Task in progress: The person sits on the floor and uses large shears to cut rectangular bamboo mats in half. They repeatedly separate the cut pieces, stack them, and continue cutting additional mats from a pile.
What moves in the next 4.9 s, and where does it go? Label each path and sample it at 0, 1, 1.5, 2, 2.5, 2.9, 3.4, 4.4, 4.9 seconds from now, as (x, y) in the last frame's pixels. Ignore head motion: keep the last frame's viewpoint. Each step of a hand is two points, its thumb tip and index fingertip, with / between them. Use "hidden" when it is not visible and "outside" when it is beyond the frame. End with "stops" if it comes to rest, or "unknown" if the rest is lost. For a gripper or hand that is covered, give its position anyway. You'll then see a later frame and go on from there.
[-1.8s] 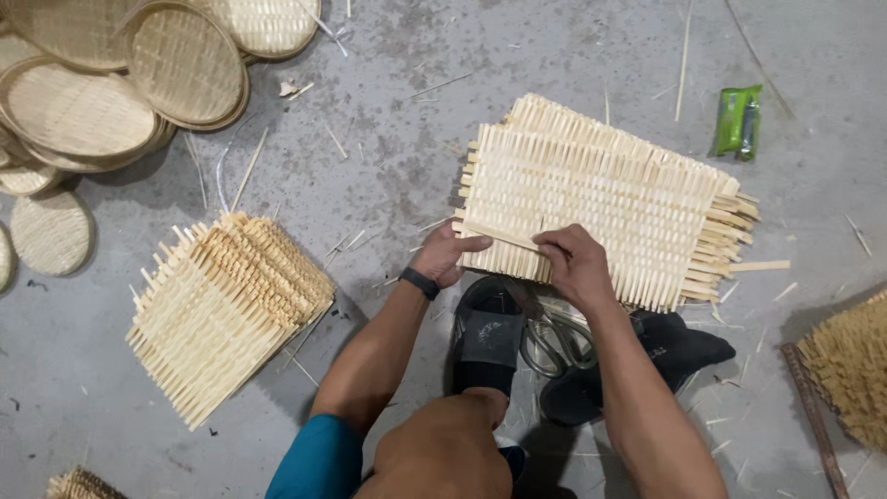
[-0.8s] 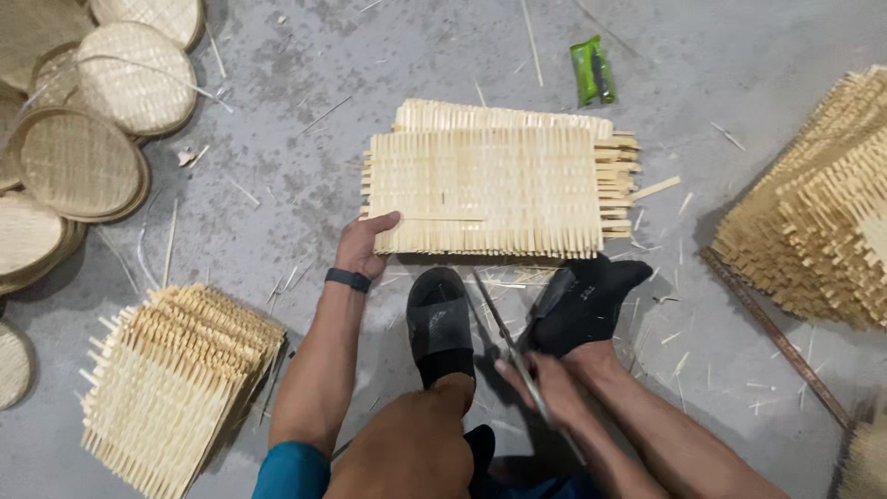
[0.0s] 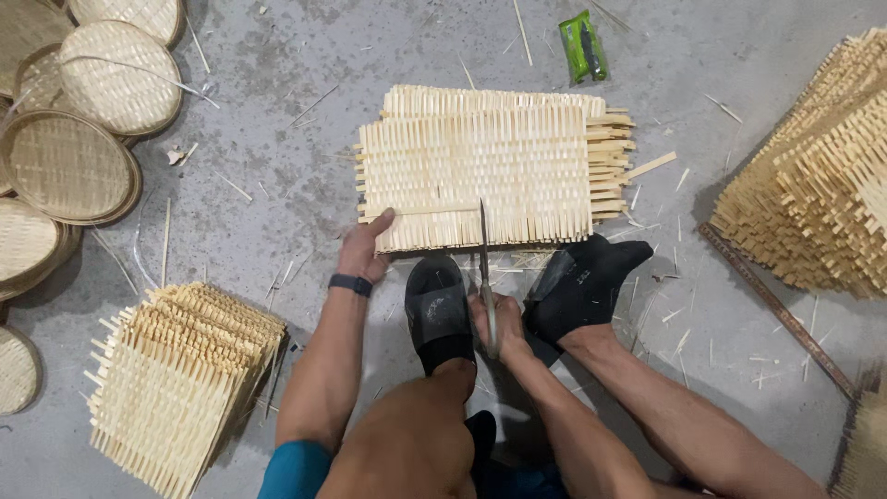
large metal shears: (486, 284) (485, 278) (483, 261) (481, 249) (485, 227) (479, 215) (477, 218) (477, 310) (477, 310)
flat bamboo measuring strip: (430, 211) (418, 221) (417, 219) (415, 216) (412, 218) (397, 207) (381, 196) hidden hidden
woven bamboo mat: (474, 180) (468, 185) (467, 184) (461, 183) (419, 199) (409, 201) (402, 205) (491, 233) (541, 200)
left hand: (389, 214)/(393, 206) (451, 228)/(454, 224) (450, 228)/(453, 228) (448, 230)/(449, 228) (448, 234)/(449, 231) (441, 235)/(439, 226) (430, 238)/(439, 234) (449, 276)/(455, 235) (437, 171)/(427, 154)
right hand: (472, 296)/(477, 311) (473, 295)/(478, 305) (471, 278)/(473, 287) (472, 264)/(476, 268) (481, 243)/(478, 255) (471, 242)/(473, 246) (473, 239)/(475, 257) (553, 213)/(565, 205) (567, 243)/(562, 238)

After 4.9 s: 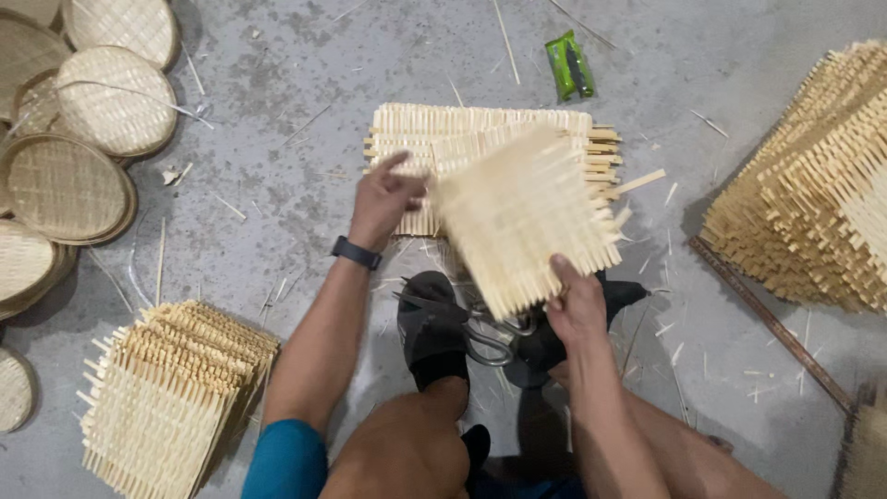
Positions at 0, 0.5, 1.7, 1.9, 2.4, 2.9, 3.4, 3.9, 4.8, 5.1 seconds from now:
flat bamboo measuring strip: hidden hidden (551, 279) (554, 285) (553, 291) (523, 263) (537, 264) (545, 246) (541, 240) (542, 239)
woven bamboo mat: (527, 219) (505, 194) (124, 442) (140, 436) (140, 450) stops
woven bamboo mat: (464, 125) (464, 125) (464, 125) (464, 125) (464, 125) (451, 179) (501, 180) (479, 178) stops
left hand: (428, 191)/(418, 175) (470, 211)/(452, 210) (162, 457)/(164, 449) (189, 441)/(192, 436) (195, 449)/(250, 437) (387, 232)/(362, 224) (448, 258)/(428, 241) (398, 228)/(381, 223) (393, 230)/(375, 221) (392, 229)/(375, 219)
right hand: (555, 260)/(552, 255) (524, 226)/(529, 232) (535, 296)/(530, 302) (540, 298)/(533, 304) (541, 305)/(539, 313) (499, 259)/(494, 275) (542, 236)/(519, 250) (514, 225)/(515, 235) stops

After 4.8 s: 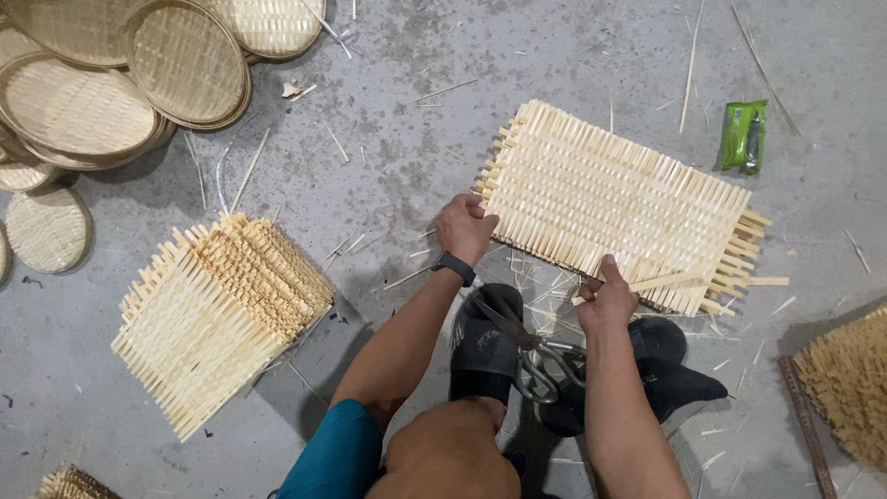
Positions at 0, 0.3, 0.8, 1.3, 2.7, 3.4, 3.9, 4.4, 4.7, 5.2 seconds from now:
large metal shears: (532, 347) (532, 347) (532, 347) (532, 347) (532, 347) (532, 347) (537, 350) (570, 387) (579, 314) (564, 310)
flat bamboo measuring strip: (638, 287) (638, 286) (642, 285) (701, 354) (559, 240) (524, 216) (535, 223) (541, 214) stops
woven bamboo mat: (617, 208) (618, 207) (630, 213) (700, 232) (610, 205) (613, 201) (607, 209) (617, 211) stops
left hand: (494, 219)/(478, 201) (494, 217)/(479, 199) (515, 234)/(515, 219) (530, 246)/(523, 216) (498, 210)/(499, 186) (505, 209)/(496, 185) (502, 200)/(498, 183) (500, 196)/(501, 181) (499, 196)/(499, 182) (491, 207)/(494, 201)
right hand: (608, 259)/(608, 265) (609, 259)/(609, 265) (616, 263)/(609, 269) (681, 312)/(677, 315) (579, 253)/(580, 238) (542, 232)/(545, 220) (543, 380)/(562, 351) (546, 391)/(538, 392) (561, 313)/(536, 324) (536, 316)/(534, 330)

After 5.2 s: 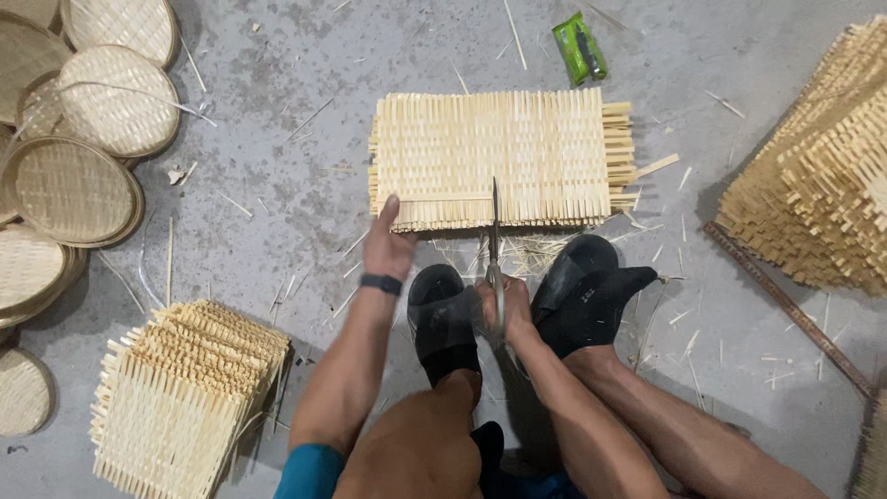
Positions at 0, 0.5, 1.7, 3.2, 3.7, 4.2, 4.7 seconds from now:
large metal shears: (495, 269) (487, 291) (491, 268) (485, 294) (478, 300) stops
flat bamboo measuring strip: (443, 197) (426, 222) (429, 239) (366, 226) hidden hidden hidden
woven bamboo mat: (491, 158) (482, 178) (485, 183) (366, 175) (494, 256) (555, 203) (528, 197)
left hand: (394, 206)/(399, 201) (453, 223)/(453, 222) (456, 234)/(456, 233) (402, 223)/(406, 213) (431, 285)/(440, 245) (448, 208)/(449, 200) (489, 209)/(468, 207)
right hand: (480, 285)/(483, 298) (471, 296)/(477, 317) (486, 282)/(485, 281) (491, 310)/(515, 300) (581, 279)/(555, 245) (548, 257)/(559, 245) (528, 245)/(544, 240)

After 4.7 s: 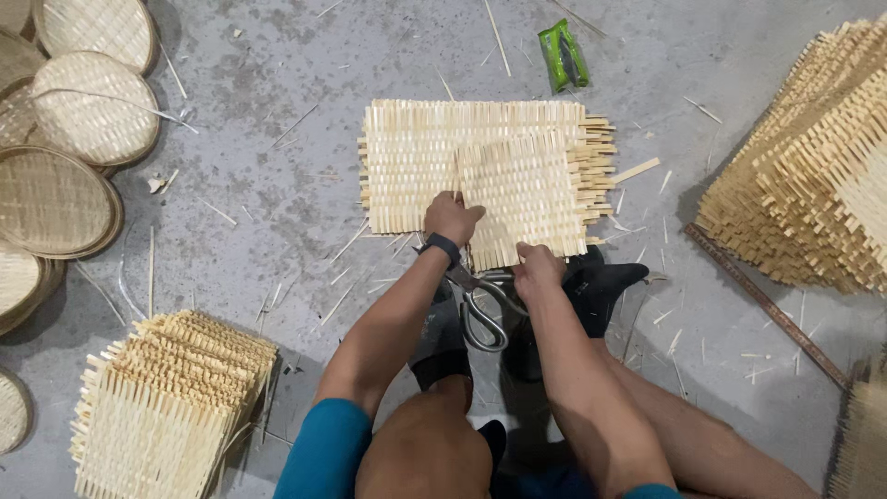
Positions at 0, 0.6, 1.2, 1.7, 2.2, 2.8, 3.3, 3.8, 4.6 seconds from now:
flat bamboo measuring strip: hidden (284, 310) (233, 466) outside (504, 265) (556, 264) (579, 235) (566, 232) (597, 256)
woven bamboo mat: (520, 200) (282, 193) (124, 456) (140, 466) stops
woven bamboo mat: (437, 152) (437, 152) (437, 152) (437, 152) (437, 152) (566, 179) (520, 168) (502, 169) (524, 162)
left hand: (481, 212)/(460, 210) (280, 273)/(268, 270) (176, 462)/(188, 464) (272, 464)/(297, 461) (440, 237)/(409, 229) (450, 272)/(434, 253) (407, 220)/(386, 218) (410, 217)/(379, 211) (409, 217)/(391, 214)
right hand: (521, 246)/(536, 241) (574, 292)/(569, 289) (556, 288)/(553, 288) (549, 292)/(546, 292) (487, 290)/(485, 288) (574, 230)/(564, 235) (555, 220)/(553, 226) (538, 218)/(537, 220) (568, 225)/(567, 233)

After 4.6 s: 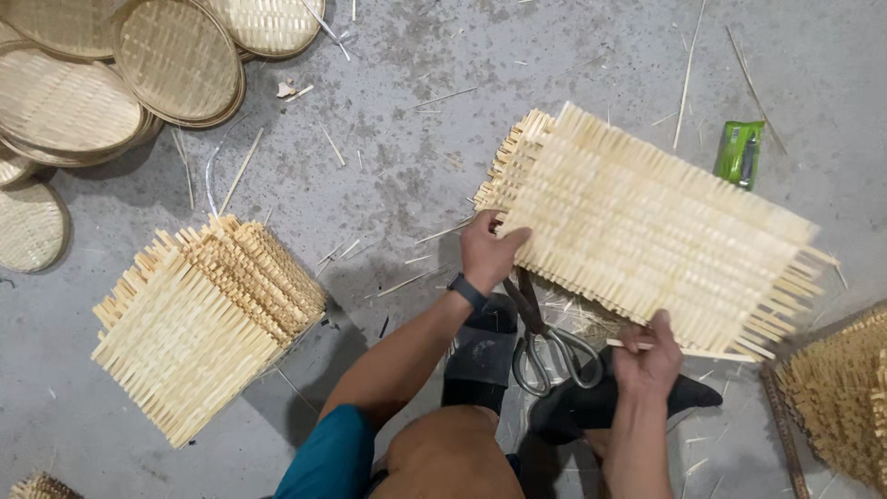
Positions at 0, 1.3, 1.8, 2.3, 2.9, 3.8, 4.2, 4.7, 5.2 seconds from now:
large metal shears: (542, 335) (542, 335) (542, 335) (542, 335) (542, 335) (542, 335) (556, 336) (567, 373) (553, 349)
flat bamboo measuring strip: (679, 351) (651, 319) (646, 321) (673, 388) (665, 373) (512, 234) (531, 236) (532, 222) (509, 240)
woven bamboo mat: (657, 230) (620, 214) (621, 216) (625, 225) (611, 215) (593, 218) (589, 215) (589, 211) (569, 227)
left hand: (529, 229)/(508, 217) (514, 216)/(493, 190) (517, 217)/(499, 193) (551, 254)/(557, 256) (500, 226)/(496, 204) (494, 233)/(495, 219) (496, 230)/(497, 211) (489, 216)/(492, 198) (471, 228)/(476, 210)
right hand: (664, 308)/(659, 314) (632, 287)/(626, 286) (629, 284)/(625, 285) (661, 368)/(646, 364) (658, 392)/(664, 358) (527, 246)/(532, 236) (544, 383)/(577, 352) (571, 402)/(577, 393) (544, 349)/(521, 354)

